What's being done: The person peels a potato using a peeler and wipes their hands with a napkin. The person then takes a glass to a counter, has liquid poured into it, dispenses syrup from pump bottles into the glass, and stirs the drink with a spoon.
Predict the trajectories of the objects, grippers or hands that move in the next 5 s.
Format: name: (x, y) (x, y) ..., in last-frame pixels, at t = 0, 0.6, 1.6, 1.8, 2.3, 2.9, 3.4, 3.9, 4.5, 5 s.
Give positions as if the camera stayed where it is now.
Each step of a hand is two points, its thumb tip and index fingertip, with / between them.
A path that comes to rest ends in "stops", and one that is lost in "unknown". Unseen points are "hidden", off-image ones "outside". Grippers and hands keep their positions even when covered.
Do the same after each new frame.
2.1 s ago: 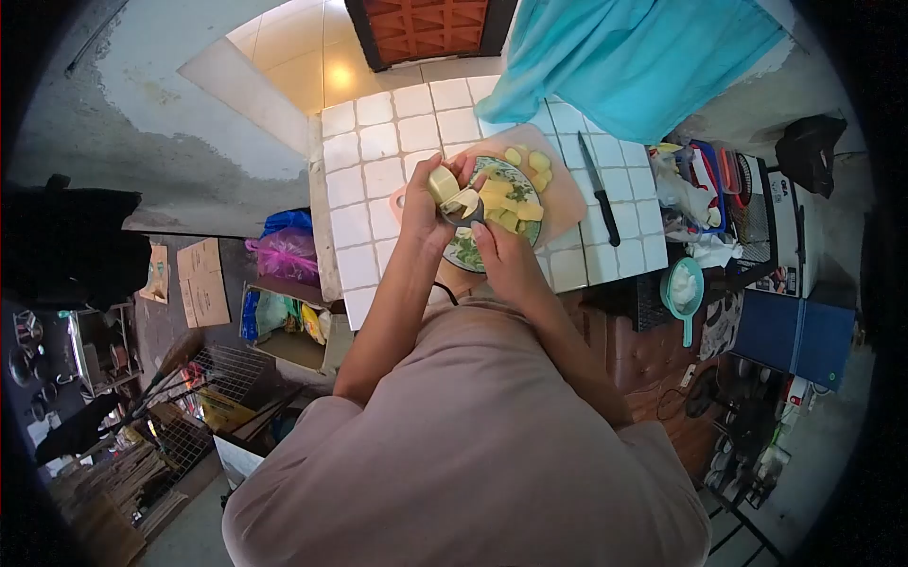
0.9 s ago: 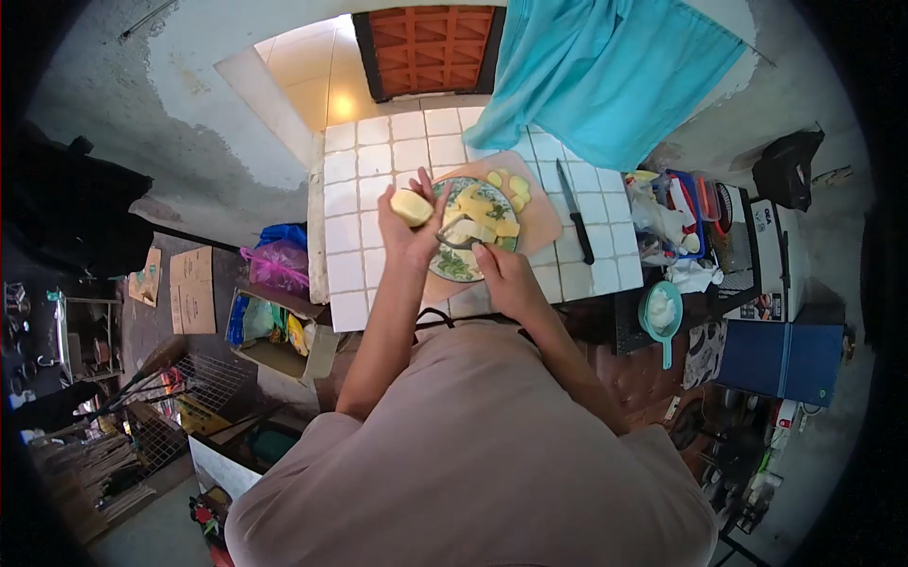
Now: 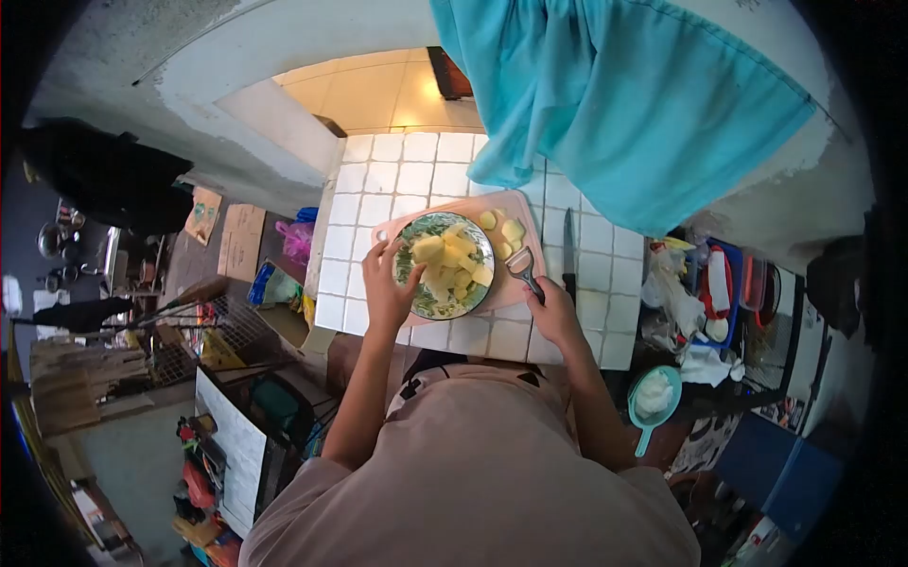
peeled potato: (427, 249) (404, 253) hidden hidden hidden hidden hidden hidden hidden hidden
left hand: (422, 270)/(403, 244) (331, 305)/(336, 298) (158, 366)/(163, 363) (149, 325)/(151, 317) (102, 270)/(112, 255) (106, 197)/(117, 188) (118, 155)/(119, 157) (137, 114)/(138, 113) (159, 75)/(164, 69) (155, 57)/(156, 48)
right hand: (526, 293)/(531, 290) (410, 315)/(414, 296) (154, 359)/(156, 357) (124, 340)/(122, 338) (105, 260)/(111, 260) (107, 188)/(110, 189) (129, 146)/(132, 148) (152, 109)/(153, 111) (173, 70)/(180, 67) (178, 46)/(188, 43)

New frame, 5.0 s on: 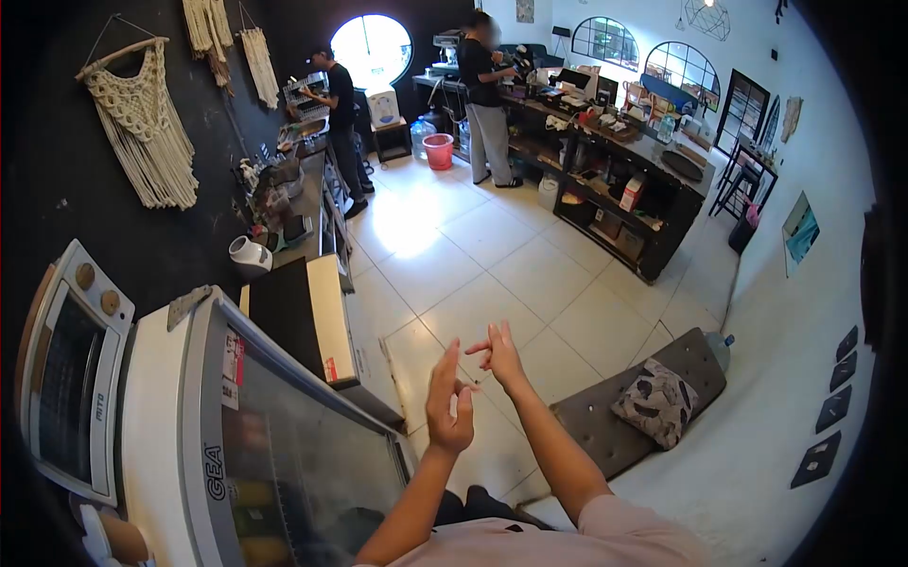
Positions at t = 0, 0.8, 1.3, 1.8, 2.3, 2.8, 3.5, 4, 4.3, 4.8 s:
left hand: (470, 385)/(445, 345) (473, 346)/(468, 345) (473, 351)/(455, 350) (485, 260)/(469, 255) (495, 238)/(500, 206) (505, 237)/(530, 208) (620, 264)/(633, 231) (657, 209)/(657, 180) (662, 185)/(669, 161) (681, 182)/(684, 163)
right hand: (487, 332)/(506, 317) (519, 315)/(546, 265) (488, 347)/(473, 352) (479, 242)/(476, 244) (491, 228)/(493, 230) (500, 225)/(502, 230) (616, 250)/(625, 260) (653, 208)/(655, 210) (661, 179)/(658, 182) (678, 181)/(680, 185)

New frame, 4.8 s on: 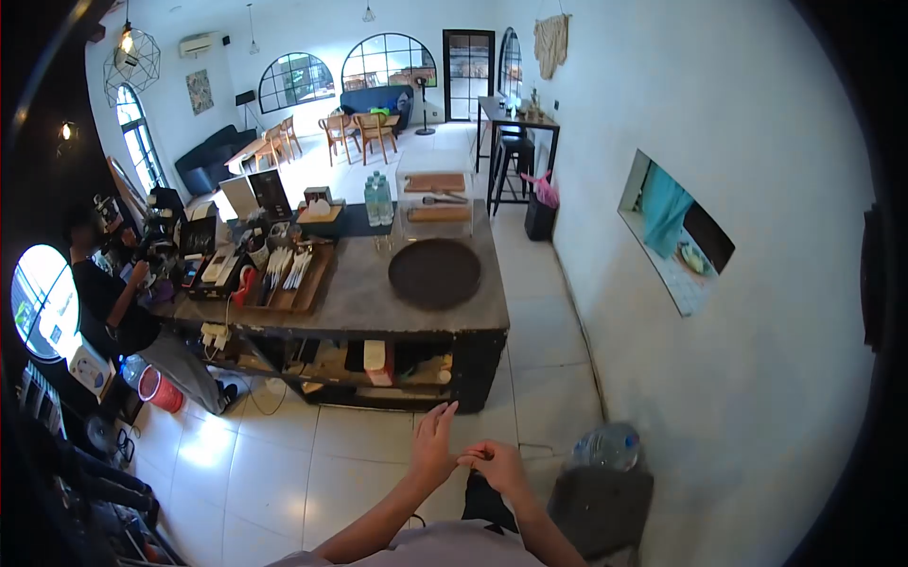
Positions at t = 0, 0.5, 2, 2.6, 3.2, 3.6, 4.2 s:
white paper napkin: (319, 207) (319, 207) (311, 206) (301, 205) (368, 259) (425, 282) (471, 357)
left hand: (467, 453)/(454, 404) (472, 328)/(453, 283) (261, 233)/(298, 223) (306, 208)/(318, 210) (382, 272)/(370, 263) (444, 289)/(429, 279) (457, 366)/(410, 333)
right hand: (460, 460)/(468, 455) (471, 335)/(475, 335) (319, 212)/(320, 206) (319, 222)/(315, 220) (384, 266)/(377, 270) (446, 298)/(437, 296) (468, 381)/(460, 369)

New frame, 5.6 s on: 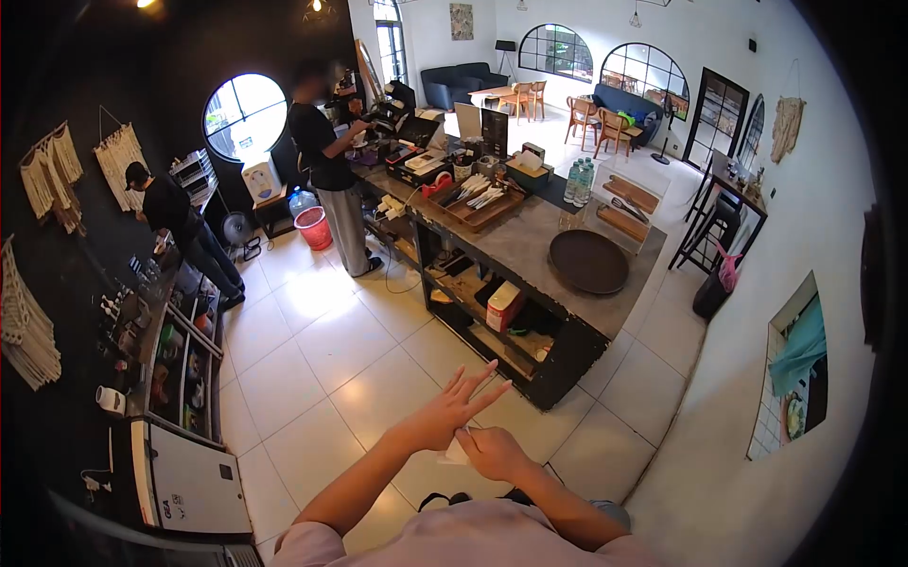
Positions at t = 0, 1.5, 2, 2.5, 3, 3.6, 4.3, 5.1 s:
white paper napkin: (455, 451) (520, 416) (502, 408) (502, 413) (593, 347) (617, 274) (555, 234) (572, 244)
left hand: (455, 423)/(511, 381) (519, 408)/(521, 367) (515, 422)/(512, 359) (525, 412)/(514, 388) (595, 344)/(601, 323) (538, 236)/(573, 238) (515, 216)/(550, 227) (545, 214)/(551, 225)
right hand: (457, 435)/(465, 447) (522, 423)/(512, 399) (509, 423)/(503, 408) (508, 423)/(503, 417) (594, 352)/(590, 352) (621, 270)/(618, 267) (560, 236)/(554, 225) (573, 246)/(572, 244)

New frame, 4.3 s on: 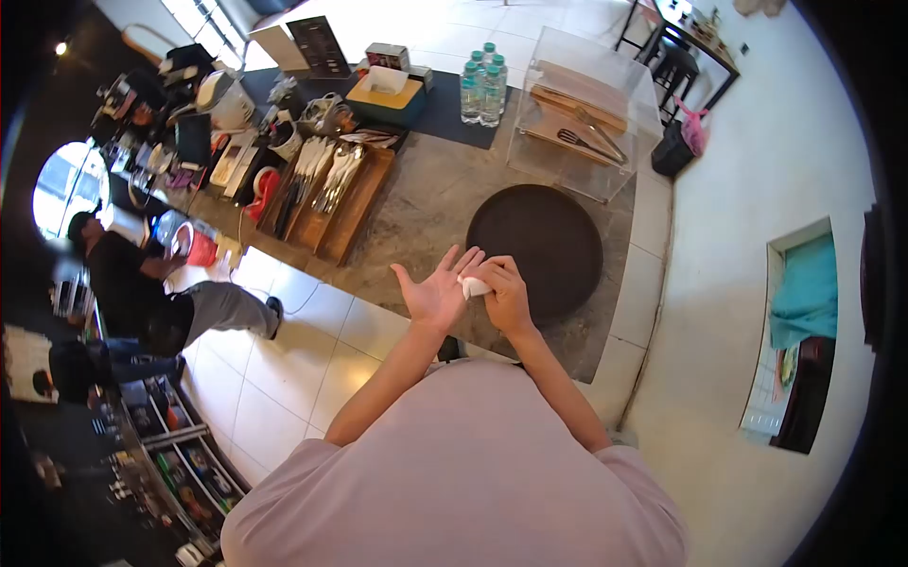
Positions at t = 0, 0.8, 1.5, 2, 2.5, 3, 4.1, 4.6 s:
white paper napkin: (474, 288) (506, 252) (500, 363) (487, 551) outside outside hidden hidden
left hand: (389, 263)/(459, 243) (442, 241)/(459, 238) (490, 372)/(493, 362) (492, 554)/(488, 543) outside outside outside (357, 559)/(362, 540)
right hand: (483, 284)/(467, 274) (509, 258)/(505, 252) (515, 370)/(506, 363) (497, 551)/(479, 554) outside outside outside outside

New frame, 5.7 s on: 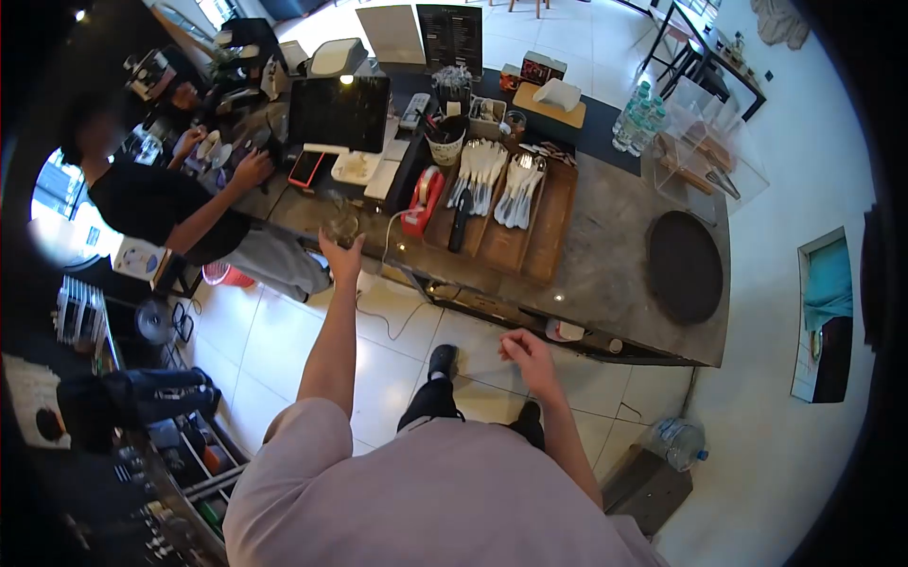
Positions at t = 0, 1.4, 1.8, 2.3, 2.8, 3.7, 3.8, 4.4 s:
clear drinking glass: (340, 225) outside outside outside outside outside outside outside
clear plastic measuring jug: hidden (203, 559) (203, 559) (203, 559) (203, 559) outside outside outside
left hand: (363, 235)/(321, 226) outside outside outside outside outside outside outside
right hand: (506, 342)/(501, 340) outside outside (201, 564)/(201, 563) (190, 555)/(190, 548) outside outside outside

